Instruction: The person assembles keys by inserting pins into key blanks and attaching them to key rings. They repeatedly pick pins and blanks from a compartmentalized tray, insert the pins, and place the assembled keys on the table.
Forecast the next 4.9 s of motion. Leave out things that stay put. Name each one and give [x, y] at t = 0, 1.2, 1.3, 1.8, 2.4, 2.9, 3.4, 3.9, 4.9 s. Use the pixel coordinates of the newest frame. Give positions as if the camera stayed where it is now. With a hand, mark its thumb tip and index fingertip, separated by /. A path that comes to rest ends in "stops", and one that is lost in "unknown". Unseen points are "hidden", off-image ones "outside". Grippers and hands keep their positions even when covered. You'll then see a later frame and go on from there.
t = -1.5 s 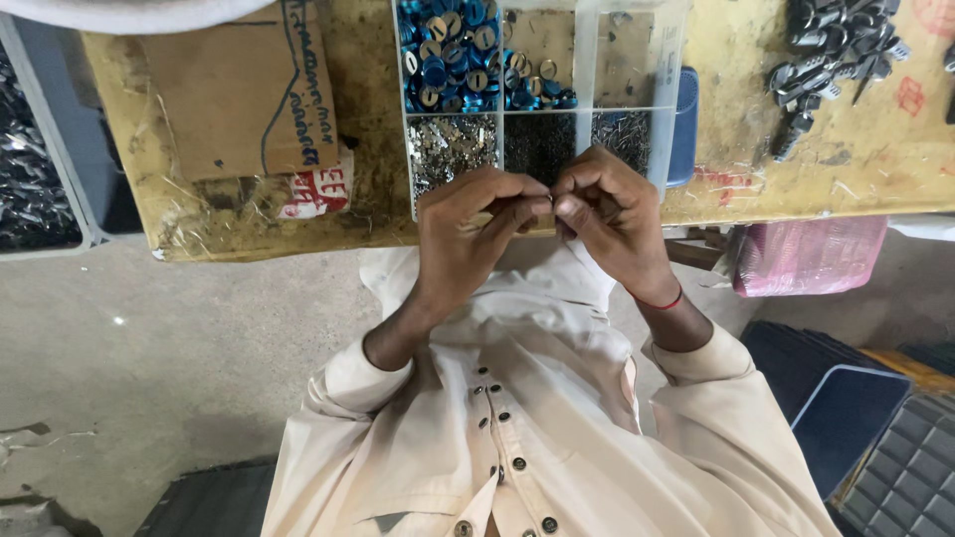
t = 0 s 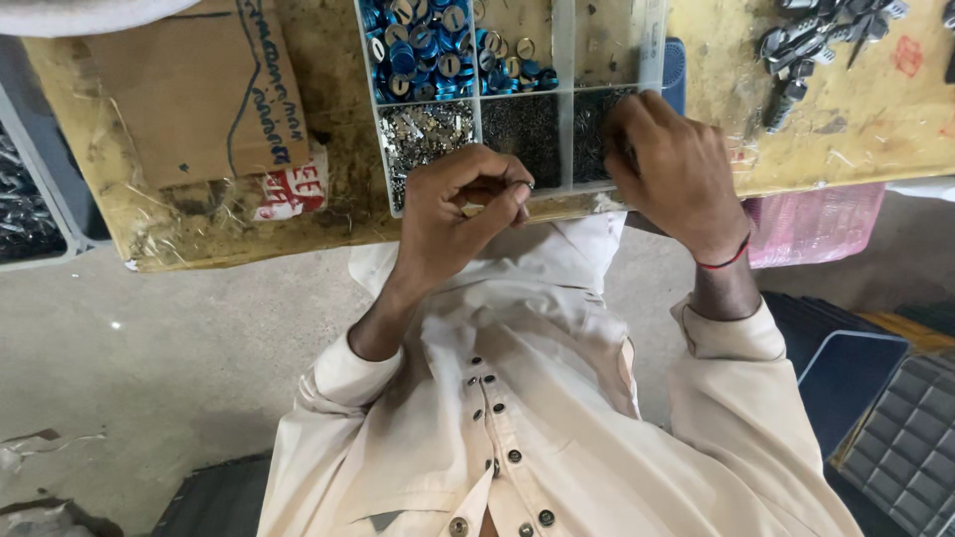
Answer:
small metal shutter plate: [528, 186] [573, 190] [572, 196] [561, 240] [528, 198] [530, 216] hidden hidden hidden
metal lock cylinder: hidden hidden hidden hidden hidden [680, 146] [534, 233] [516, 213] [522, 217]
black-headed keys on a ring: hidden hidden hidden hidden hidden [716, 155] [567, 236] [606, 220] [686, 185]
left hand: [516, 192]/[519, 187] [557, 193]/[563, 183] [558, 197]/[563, 190] [549, 237]/[556, 231] [518, 199]/[526, 192] [519, 217]/[533, 205] [515, 243]/[524, 233] [498, 226]/[506, 206] [498, 233]/[505, 228]
right hand: [617, 152]/[624, 133] [565, 191]/[592, 168] [566, 199]/[585, 178] [568, 244]/[571, 224] [775, 58]/[829, 27] [737, 145]/[730, 134] [555, 244]/[559, 211] [727, 106]/[735, 69] [523, 224]/[523, 200]

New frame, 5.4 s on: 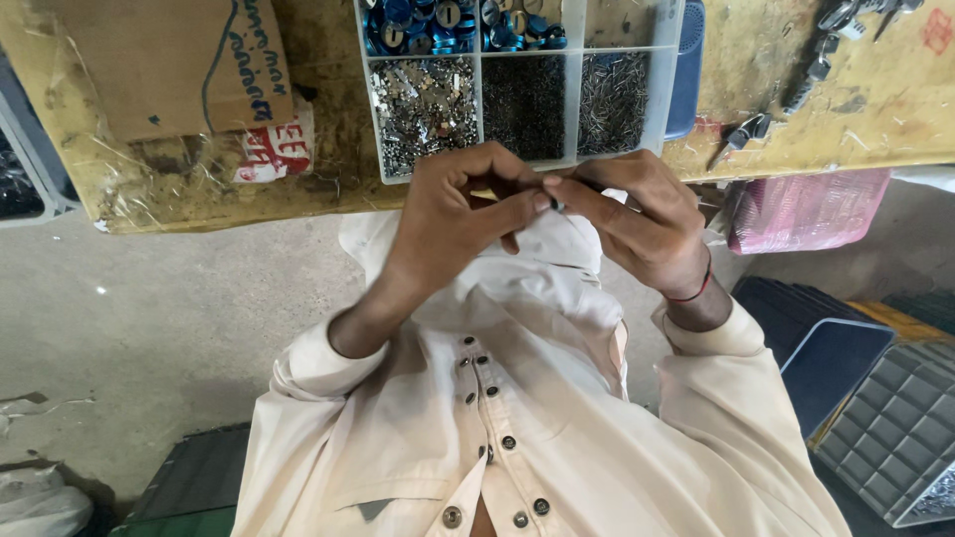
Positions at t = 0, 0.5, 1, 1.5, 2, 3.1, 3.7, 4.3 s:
metal lock cylinder: [554, 201] [558, 179] [534, 168] [541, 170] [548, 173] hidden hidden hidden
black-headed keys on a ring: [746, 131] [746, 131] [746, 131] [746, 131] [746, 131] hidden [585, 190] hidden
blue lock cap: hidden hidden hidden hidden [568, 175] [551, 165] hidden hidden
left hand: [541, 196]/[541, 191] [545, 201]/[545, 174] [520, 176]/[524, 169] [525, 186]/[530, 184] [528, 204]/[538, 190] [533, 176]/[551, 144] [523, 211]/[552, 179] [531, 221]/[520, 169]
right hand: [565, 202]/[555, 183] [605, 204]/[618, 158] [726, 92]/[736, 66] [536, 28]/[540, 6] [588, 154]/[579, 150] [796, 24]/[802, 13] [581, 198]/[548, 150] [665, 63]/outside

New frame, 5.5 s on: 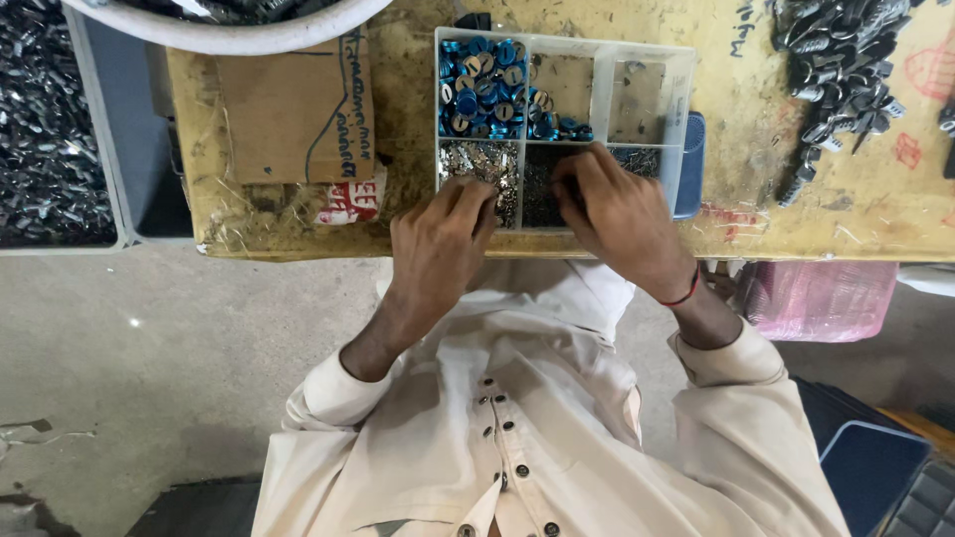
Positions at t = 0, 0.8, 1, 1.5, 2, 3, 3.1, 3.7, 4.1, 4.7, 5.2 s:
small metal shutter plate: hidden hidden [553, 211] [560, 221] [562, 213] [550, 202] [551, 204] [546, 211] [563, 222] [553, 248] [542, 232]
left hand: [491, 204]/[488, 195] [500, 204]/[507, 191] [538, 219]/[544, 201] [549, 227]/[552, 212] [553, 216]/[557, 211] [546, 208]/[550, 203] [545, 210]/[548, 205] [541, 216]/[544, 209] [553, 222]/[560, 221] [545, 251]/[552, 246] [532, 233]/[539, 230]
right hand: [560, 191]/[569, 179] [578, 191]/[574, 192] [572, 212]/[563, 212] [569, 224]/[571, 215] [578, 210]/[572, 158] [625, 195]/[634, 185] [633, 200]/[644, 189] [645, 187]/[651, 183] [572, 238]/[582, 223] [565, 251]/[566, 241] unknown

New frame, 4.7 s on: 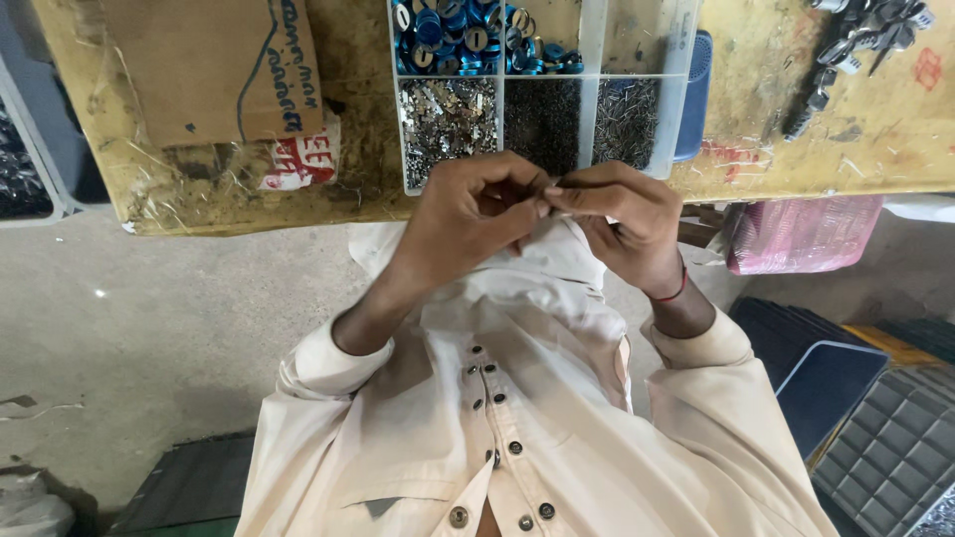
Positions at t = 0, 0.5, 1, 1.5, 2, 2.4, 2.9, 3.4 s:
small metal shutter plate: [548, 200] [535, 184] stops
left hand: [538, 205]/[546, 198] [524, 186]/[532, 182] [523, 194]/[530, 189] stops

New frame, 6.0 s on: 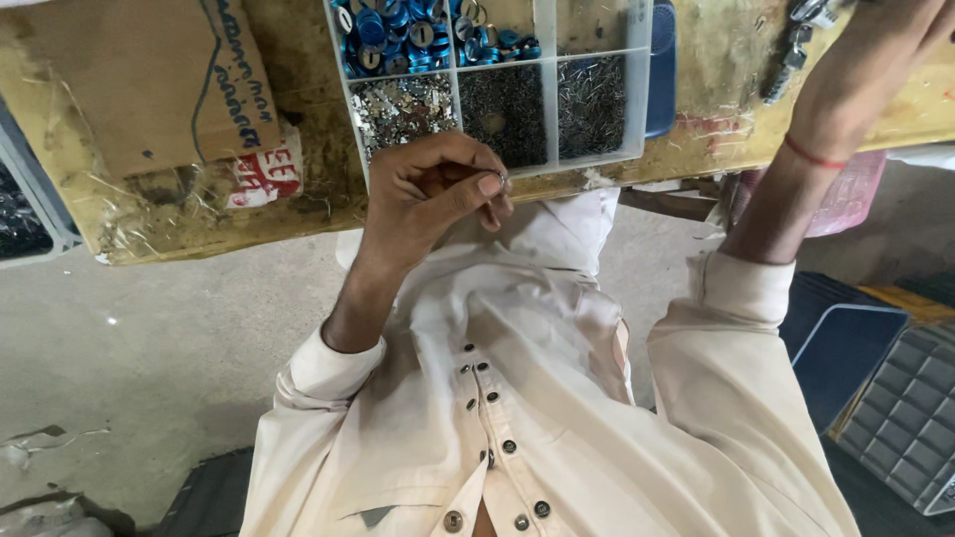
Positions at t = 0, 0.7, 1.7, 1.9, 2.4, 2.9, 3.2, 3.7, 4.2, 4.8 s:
small metal shutter plate: [504, 179] hidden hidden hidden hidden hidden hidden [537, 178] hidden hidden
metal lock cylinder: hidden [569, 170] [555, 194] [554, 195] [551, 195] [530, 171] [552, 182] [560, 167] [555, 188] [547, 201]
black-headed keys on a ring: hidden [597, 173] [586, 200] [584, 199] [584, 199] [679, 98] [739, 34] stops
left hand: [489, 176]/[497, 173] [541, 178]/[553, 158] [537, 203]/[544, 185] [537, 204]/[544, 183] [536, 207]/[540, 185] [506, 184]/[511, 164] [523, 194]/[532, 170] [518, 184]/[533, 173] [529, 192]/[530, 189] [529, 204]/[523, 203]
right hand: outside [613, 163]/[605, 142] [581, 204]/[578, 179] [582, 203]/[572, 181] [600, 203]/[569, 182] [746, 61]/[757, 28] [578, 189]/[588, 147] [569, 171]/[558, 144] [549, 185]/[558, 166] [547, 202]/[551, 180]

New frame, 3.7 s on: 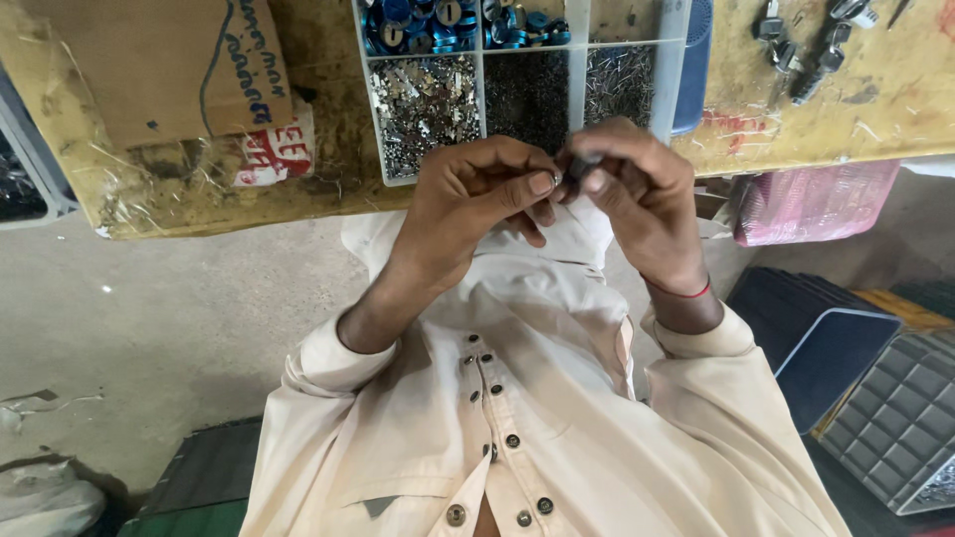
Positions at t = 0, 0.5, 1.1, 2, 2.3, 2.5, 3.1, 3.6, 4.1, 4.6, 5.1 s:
metal lock cylinder: [580, 167] [575, 189] [565, 202] [529, 131] [529, 129] [536, 131] [555, 166] hidden hidden hidden hidden
black-headed keys on a ring: [776, 40] [776, 40] [776, 40] [776, 40] [776, 40] [776, 40] [776, 40] [776, 40] [711, 90] [647, 140] [583, 190]
blue lock cap: hidden hidden hidden hidden hidden outside [568, 169] [558, 162] [549, 155] hidden hidden
left hand: [538, 183]/[553, 172] [548, 192]/[548, 188] [547, 203]/[541, 202] [515, 151]/[524, 149] [513, 148]/[520, 146] [519, 147]/[525, 148] [536, 194]/[553, 173] [526, 188]/[549, 158] [537, 163]/[549, 127] [540, 175]/[562, 134] [532, 216]/[553, 179]
right hand: [590, 171]/[580, 144] [568, 184]/[580, 166] [564, 202]/[572, 181] [631, 51]/[600, 39] unknown

